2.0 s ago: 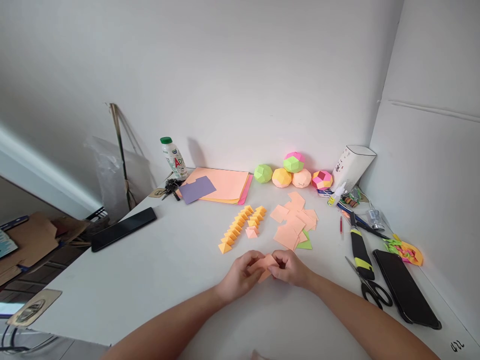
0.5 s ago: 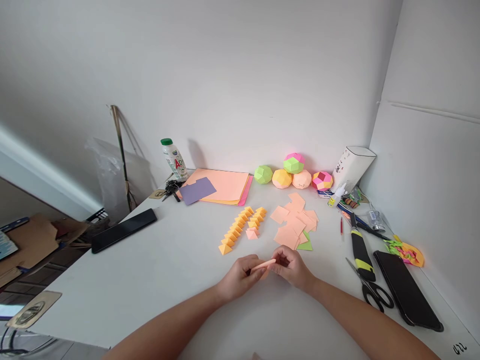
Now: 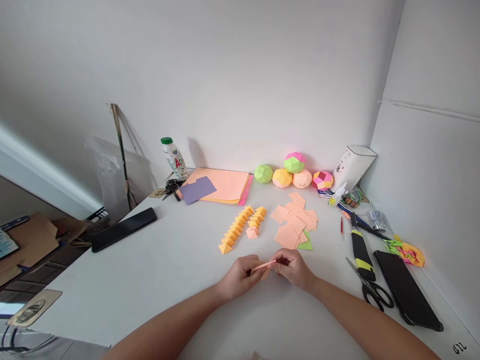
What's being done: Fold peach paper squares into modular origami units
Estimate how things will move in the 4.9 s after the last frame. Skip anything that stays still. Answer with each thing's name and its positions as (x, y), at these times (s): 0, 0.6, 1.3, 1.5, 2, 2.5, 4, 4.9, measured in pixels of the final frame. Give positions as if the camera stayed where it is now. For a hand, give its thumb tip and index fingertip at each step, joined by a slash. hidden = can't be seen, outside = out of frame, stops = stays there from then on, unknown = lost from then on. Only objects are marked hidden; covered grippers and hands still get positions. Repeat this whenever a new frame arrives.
left hand: (267, 266)/(260, 283) (267, 268)/(258, 285) (266, 268)/(254, 284) (265, 268)/(257, 285) (262, 268)/(248, 277) (267, 267)/(256, 277) (263, 263)/(261, 271) (261, 259)/(258, 266)

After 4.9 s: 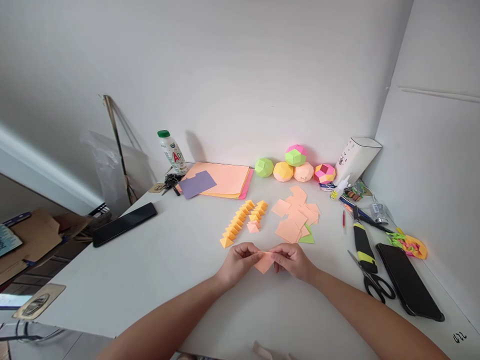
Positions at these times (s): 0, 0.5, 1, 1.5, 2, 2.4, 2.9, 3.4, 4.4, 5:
left hand: (262, 253)/(260, 260) (265, 256)/(260, 262) (260, 255)/(256, 261) (266, 259)/(263, 264) (259, 254)/(255, 259) (265, 257)/(261, 262) (258, 247)/(256, 254) (266, 258)/(267, 253) (265, 263)/(271, 250) (268, 261)/(272, 270)
right hand: (272, 256)/(268, 259) (270, 259)/(266, 263) (271, 258)/(268, 263) (270, 260)/(268, 263) (279, 247)/(280, 253) (270, 257)/(269, 263) (273, 251)/(274, 253) (271, 252)/(276, 259) (270, 259)/(276, 263) (270, 259)/(273, 255)

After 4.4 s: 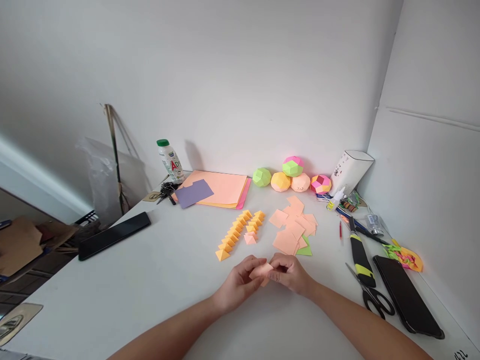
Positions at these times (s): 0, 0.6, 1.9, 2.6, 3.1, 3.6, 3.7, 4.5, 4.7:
peach paper square: (263, 272) (265, 275) (264, 272) (263, 274) (265, 277) (266, 279) stops
left hand: (262, 277)/(268, 262) (265, 275)/(269, 284) (266, 274)/(268, 272) (264, 274)/(265, 267) (262, 270)/(261, 272) (262, 268)/(257, 276) (262, 269)/(256, 277) stops
right hand: (267, 273)/(273, 277) (267, 272)/(271, 268) (269, 267)/(271, 272) (267, 271)/(261, 270) (267, 270)/(263, 273) stops

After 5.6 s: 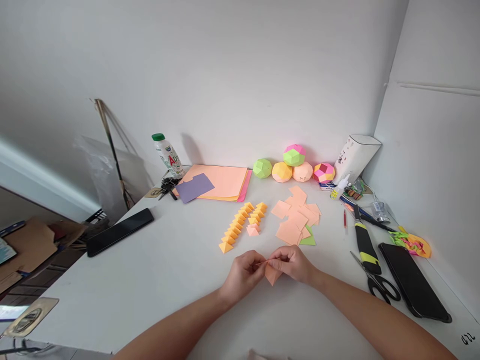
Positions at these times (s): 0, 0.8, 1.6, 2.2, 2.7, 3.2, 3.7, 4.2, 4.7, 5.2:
peach paper square: (272, 272) (272, 272) (265, 263) (265, 266) (266, 267) (265, 268) (265, 268) (265, 268) (265, 263) (265, 263)
left hand: (264, 264)/(263, 270) (268, 266)/(264, 272) (259, 250)/(261, 250) (260, 255)/(257, 251) (265, 261)/(268, 254) (266, 262)/(267, 251) (266, 262)/(267, 253) (267, 261)/(266, 254) (266, 261)/(265, 256) (267, 261)/(267, 266)

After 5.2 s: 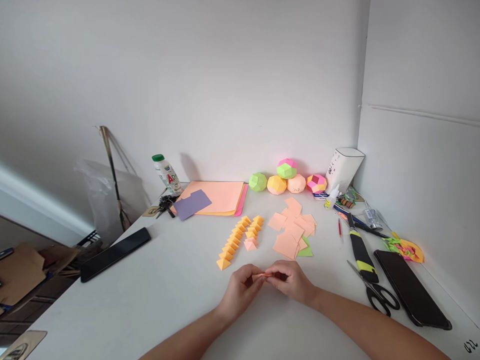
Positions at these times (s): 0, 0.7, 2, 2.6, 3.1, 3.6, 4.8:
peach paper square: (263, 277) (265, 279) (265, 282) (265, 285) (266, 287) (267, 288) (269, 283)
left hand: (265, 275)/(265, 280) (264, 275)/(267, 280) (263, 275)/(264, 282) (264, 275)/(262, 283) (264, 279)/(260, 286) (267, 279)/(254, 287) (264, 275)/(256, 285)
right hand: (266, 279)/(264, 279) (266, 276)/(267, 279) (265, 277)/(272, 288) (266, 278)/(271, 288) (269, 281)/(275, 289) (271, 282)/(274, 291) (269, 275)/(276, 281)

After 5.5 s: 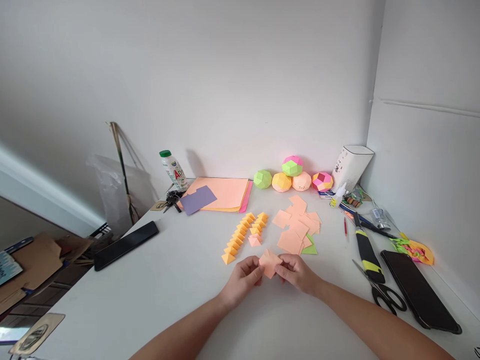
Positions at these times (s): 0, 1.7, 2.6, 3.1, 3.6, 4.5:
right hand: (275, 267)/(281, 277) (276, 270)/(282, 276) (275, 269)/(272, 266) (274, 271)/(270, 269) (274, 271)/(269, 270) (272, 277)/(266, 271)

